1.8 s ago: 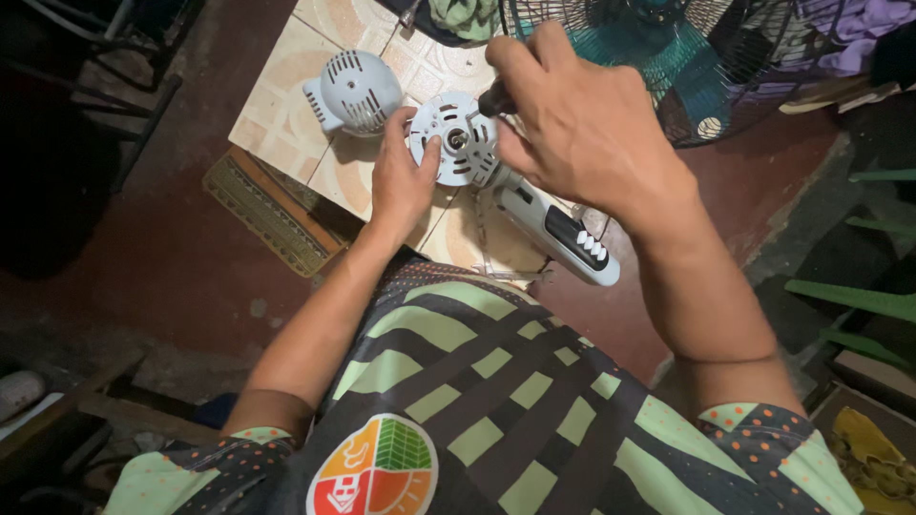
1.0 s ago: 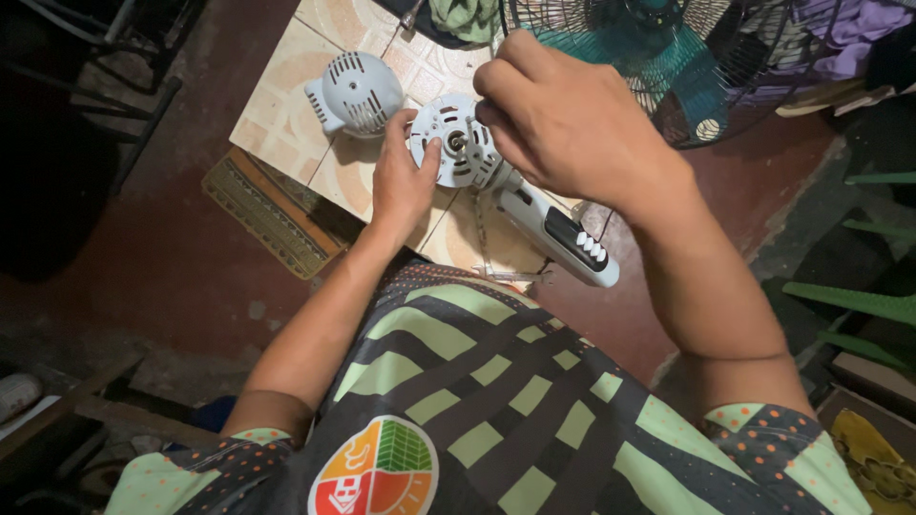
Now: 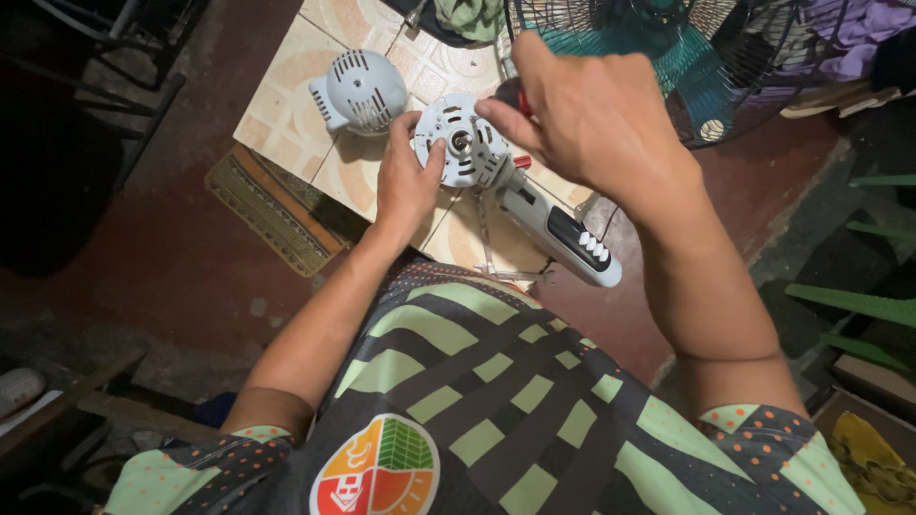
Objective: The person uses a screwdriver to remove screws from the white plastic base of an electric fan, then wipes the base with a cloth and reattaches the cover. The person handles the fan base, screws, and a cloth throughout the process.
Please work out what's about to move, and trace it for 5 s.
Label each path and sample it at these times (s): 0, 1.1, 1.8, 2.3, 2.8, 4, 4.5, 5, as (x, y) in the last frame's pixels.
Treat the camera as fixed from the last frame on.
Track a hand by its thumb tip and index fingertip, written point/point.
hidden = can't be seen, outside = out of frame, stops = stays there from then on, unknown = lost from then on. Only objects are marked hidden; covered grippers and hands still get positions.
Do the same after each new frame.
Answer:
red and black screwdriver: (508, 96) (512, 94) (501, 92) (509, 85) (583, 100) hidden hidden hidden
left hand: (440, 142)/(416, 115) (440, 142)/(417, 115) (441, 142)/(418, 116) (441, 141)/(416, 114) (441, 144)/(416, 112) (477, 68)/(483, 64) (497, 73)/(493, 56) (446, 108)/(439, 98)
right hand: (490, 111)/(541, 83) (500, 106)/(548, 72) (485, 110)/(530, 75) (487, 94)/(533, 59) (582, 46)/(581, 27) (505, 149)/(506, 111) stops

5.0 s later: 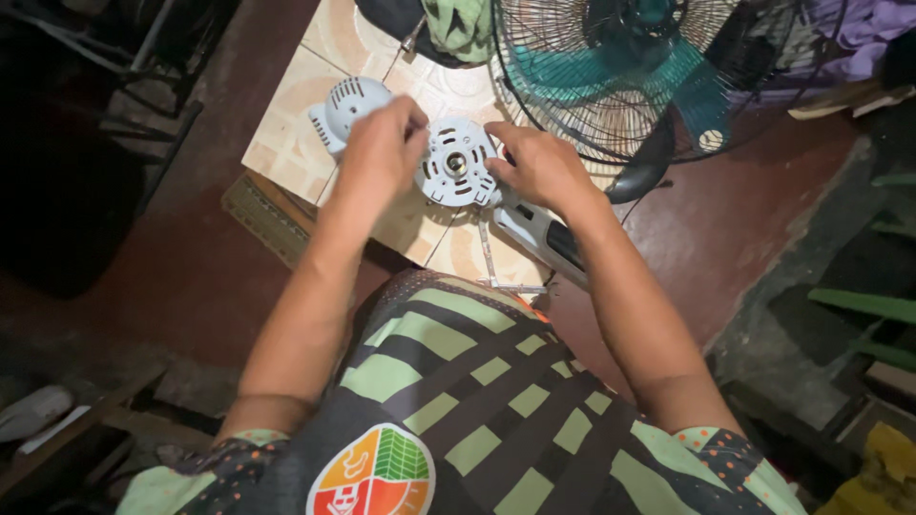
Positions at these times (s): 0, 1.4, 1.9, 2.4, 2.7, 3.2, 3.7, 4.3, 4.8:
red and black screwdriver: hidden hidden hidden hidden hidden hidden hidden (507, 113) (440, 140)
left hand: (427, 130)/(419, 121) (433, 154)/(428, 147) (433, 144)/(427, 142) (430, 144)/(423, 139) (451, 191)/(411, 129) (462, 199)/(416, 135) (459, 202)/(432, 148) (467, 199)/(414, 138) (456, 205)/(420, 140)
right hand: (490, 164)/(488, 127) (489, 167)/(487, 130) (489, 165)/(488, 125) (489, 165)/(489, 126) (489, 166)/(487, 125) (460, 173)/(466, 156) (460, 177)/(468, 164) (496, 117)/(508, 98) (441, 133)/(455, 107)

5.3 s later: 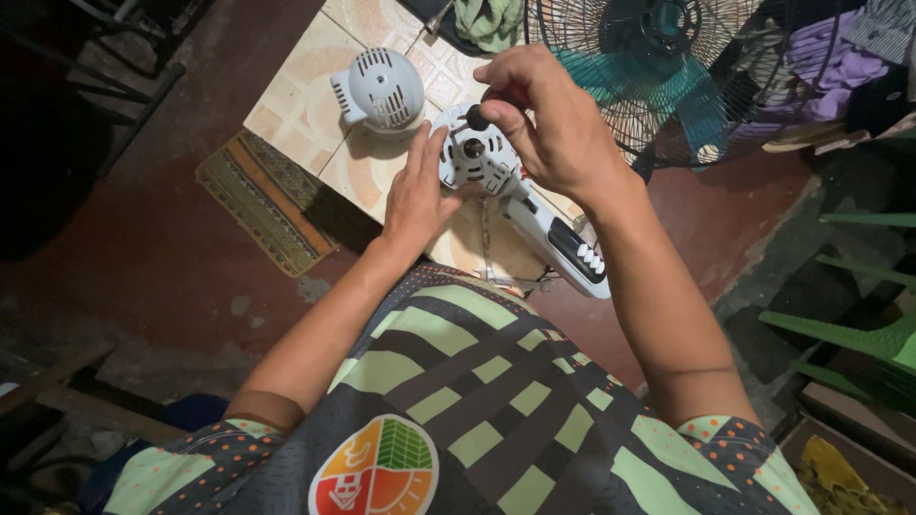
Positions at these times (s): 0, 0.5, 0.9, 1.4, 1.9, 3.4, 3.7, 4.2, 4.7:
red and black screwdriver: (482, 113) (466, 133) (466, 129) (466, 124) (460, 137) hidden (464, 128) (465, 135) (448, 141)
white fan motor base with switch column: (505, 187) (508, 204) (508, 204) (506, 192) (529, 231) (517, 219) (507, 202) stops
right hand: (483, 108)/(499, 82) (477, 150)/(452, 110) (452, 136)/(479, 102) (450, 123)/(491, 95) (454, 157)/(477, 118) (461, 157)/(465, 120) (461, 150)/(475, 103) (470, 155)/(498, 110) (447, 155)/(460, 127)

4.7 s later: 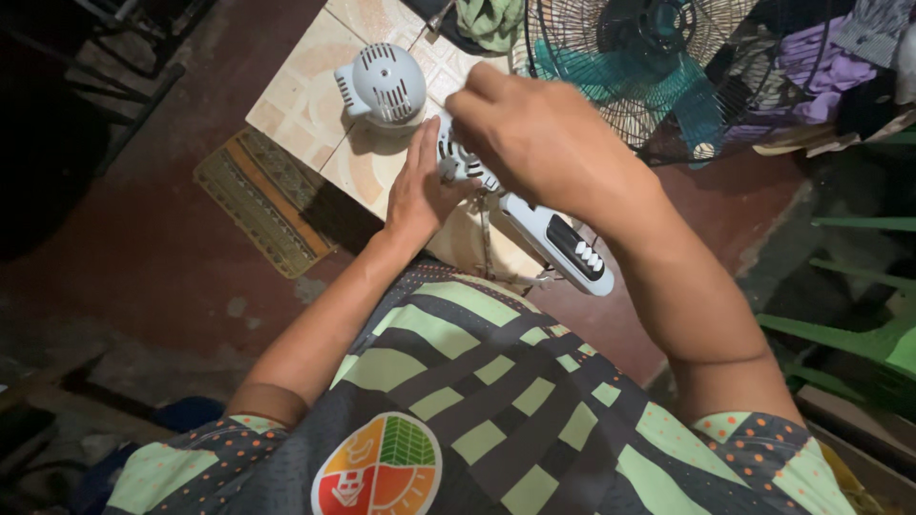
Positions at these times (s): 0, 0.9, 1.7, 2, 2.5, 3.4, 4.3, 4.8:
red and black screwdriver: (459, 129) (465, 128) (480, 113) (480, 109) (457, 116) (475, 119) (495, 104) (548, 155)
left hand: (477, 185)/(430, 116) (478, 185)/(433, 115) (453, 160)/(428, 111) (452, 162)/(423, 125) (447, 167)/(433, 135) (442, 149)/(436, 143) (448, 151)/(431, 117) (445, 137)/(439, 122)
right hand: (459, 143)/(472, 114) (467, 137)/(473, 103) (465, 131)/(493, 80) (466, 102)/(502, 85) (459, 135)/(451, 97) (476, 137)/(496, 105) (509, 121)/(517, 69) (523, 167)/(527, 129)

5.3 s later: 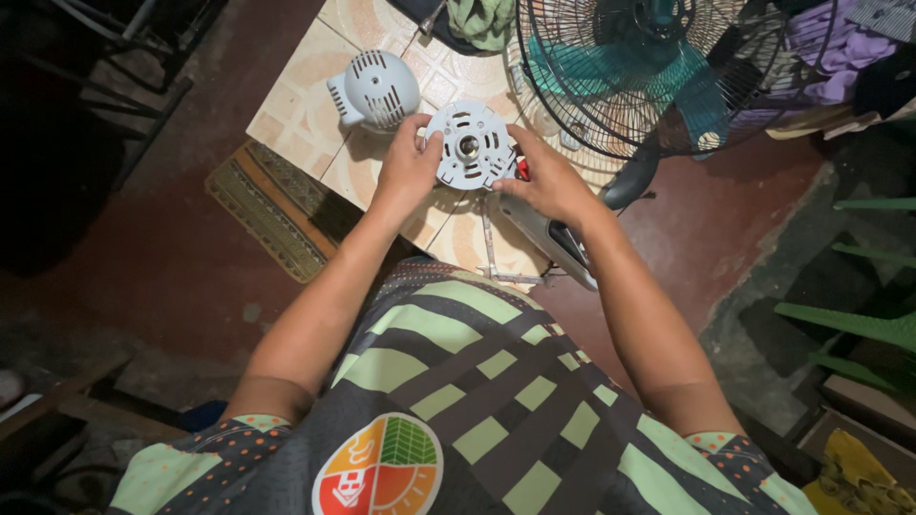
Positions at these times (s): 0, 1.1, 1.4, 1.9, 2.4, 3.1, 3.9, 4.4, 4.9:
red and black screwdriver: (524, 170) (480, 117) (477, 115) (478, 115) (472, 128) (481, 133) (476, 132) (479, 130) (468, 122)
right hand: (495, 190)/(509, 126) (462, 113)/(478, 90) (461, 112)/(474, 89) (465, 111)/(480, 89) (470, 137)/(467, 103) (488, 150)/(484, 112) (490, 153)/(478, 118) (495, 150)/(481, 114) (469, 142)/(473, 101)

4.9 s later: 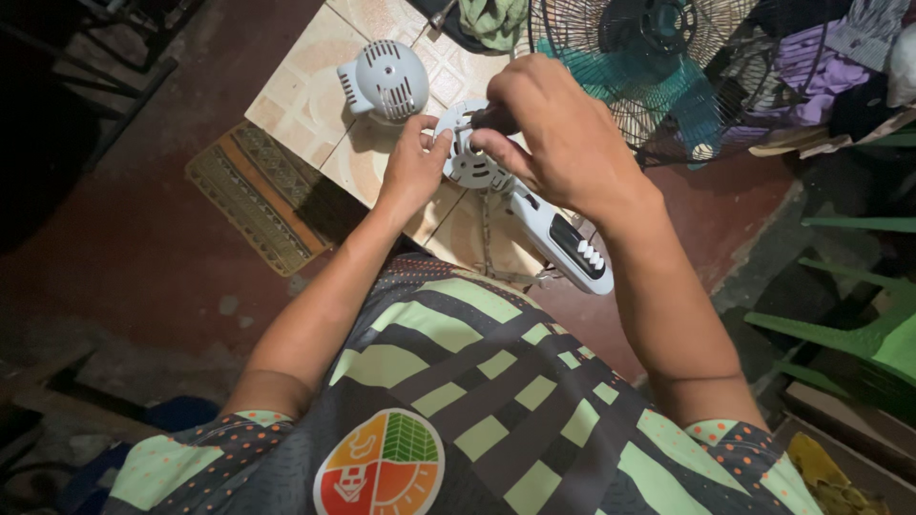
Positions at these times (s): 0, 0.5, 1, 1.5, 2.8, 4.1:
red and black screwdriver: (488, 119) (486, 122) (499, 117) (554, 97) (611, 103) (541, 172)
light green cloth: (492, 21) (492, 21) (492, 21) (492, 21) (492, 21) (518, 1)
left hand: (448, 134)/(437, 127) (447, 135)/(436, 125) (447, 139)/(437, 115) (450, 146)/(442, 117) (492, 89)/(490, 78) (470, 21)/outside
right hand: (486, 139)/(495, 98) (487, 142)/(484, 106) (503, 132)/(501, 94) (555, 104)/(575, 73) (647, 108)/(665, 100) (563, 177)/(564, 178)

